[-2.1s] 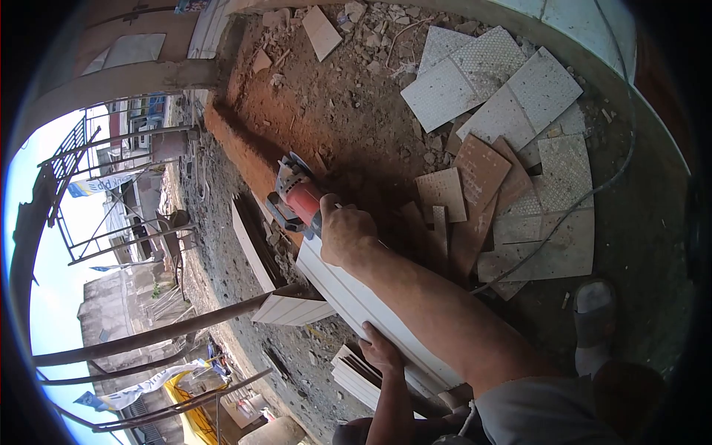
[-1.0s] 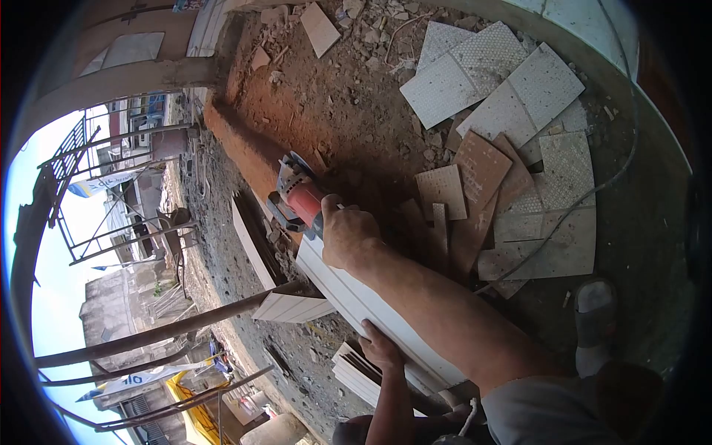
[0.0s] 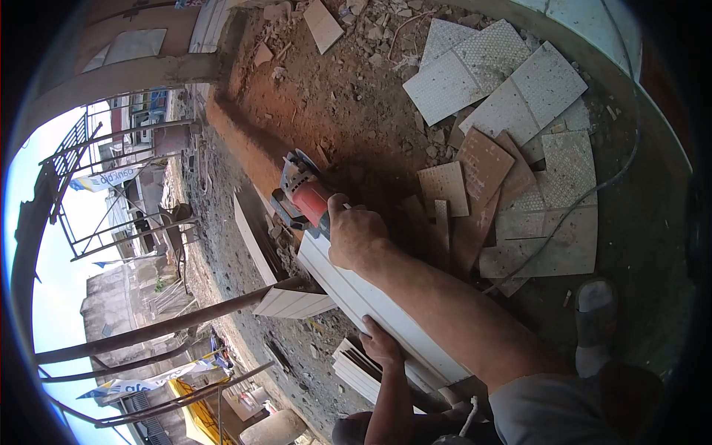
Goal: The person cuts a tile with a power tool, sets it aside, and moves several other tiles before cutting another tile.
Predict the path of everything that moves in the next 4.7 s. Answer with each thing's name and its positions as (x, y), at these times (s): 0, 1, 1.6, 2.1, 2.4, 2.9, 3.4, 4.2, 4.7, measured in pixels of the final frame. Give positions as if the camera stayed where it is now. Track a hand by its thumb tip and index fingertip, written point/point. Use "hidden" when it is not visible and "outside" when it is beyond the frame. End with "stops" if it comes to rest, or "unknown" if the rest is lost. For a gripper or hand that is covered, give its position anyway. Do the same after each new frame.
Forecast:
red and black power tile cutter: (310, 199) (313, 203) (317, 205) (318, 208) (321, 209) (323, 208) (325, 210) (330, 215) (330, 216)
right hand: (344, 244)/(347, 201) (348, 249)/(351, 203) (351, 252)/(355, 207) (355, 257)/(359, 208) (354, 260)/(362, 209) (350, 261)/(362, 222) (357, 260)/(365, 221) (362, 265)/(371, 223) (365, 267)/(373, 229)

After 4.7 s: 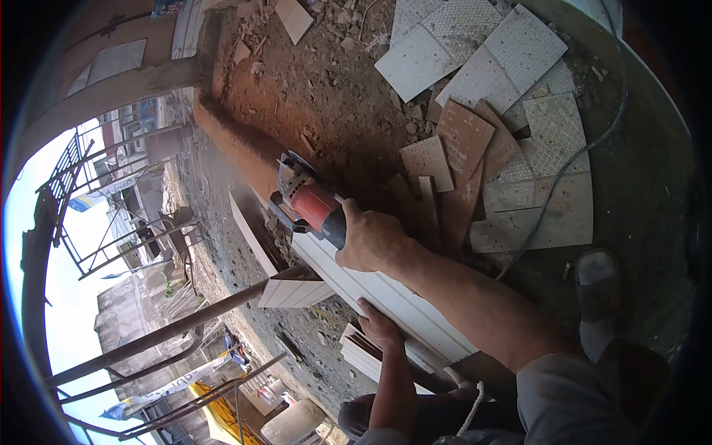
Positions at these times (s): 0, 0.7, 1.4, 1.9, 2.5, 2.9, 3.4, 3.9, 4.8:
red and black power tile cutter: (311, 204) (315, 205) (320, 208) (325, 214) (326, 215) (328, 215) (329, 219) (333, 221) (337, 223)
right hand: (349, 251)/(356, 212) (352, 253)/(359, 217) (357, 258)/(364, 216) (362, 263)/(368, 222) (364, 265)/(370, 224) (364, 264)/(371, 225) (367, 267)/(374, 225) (372, 272)/(379, 230) (374, 275)/(382, 229)

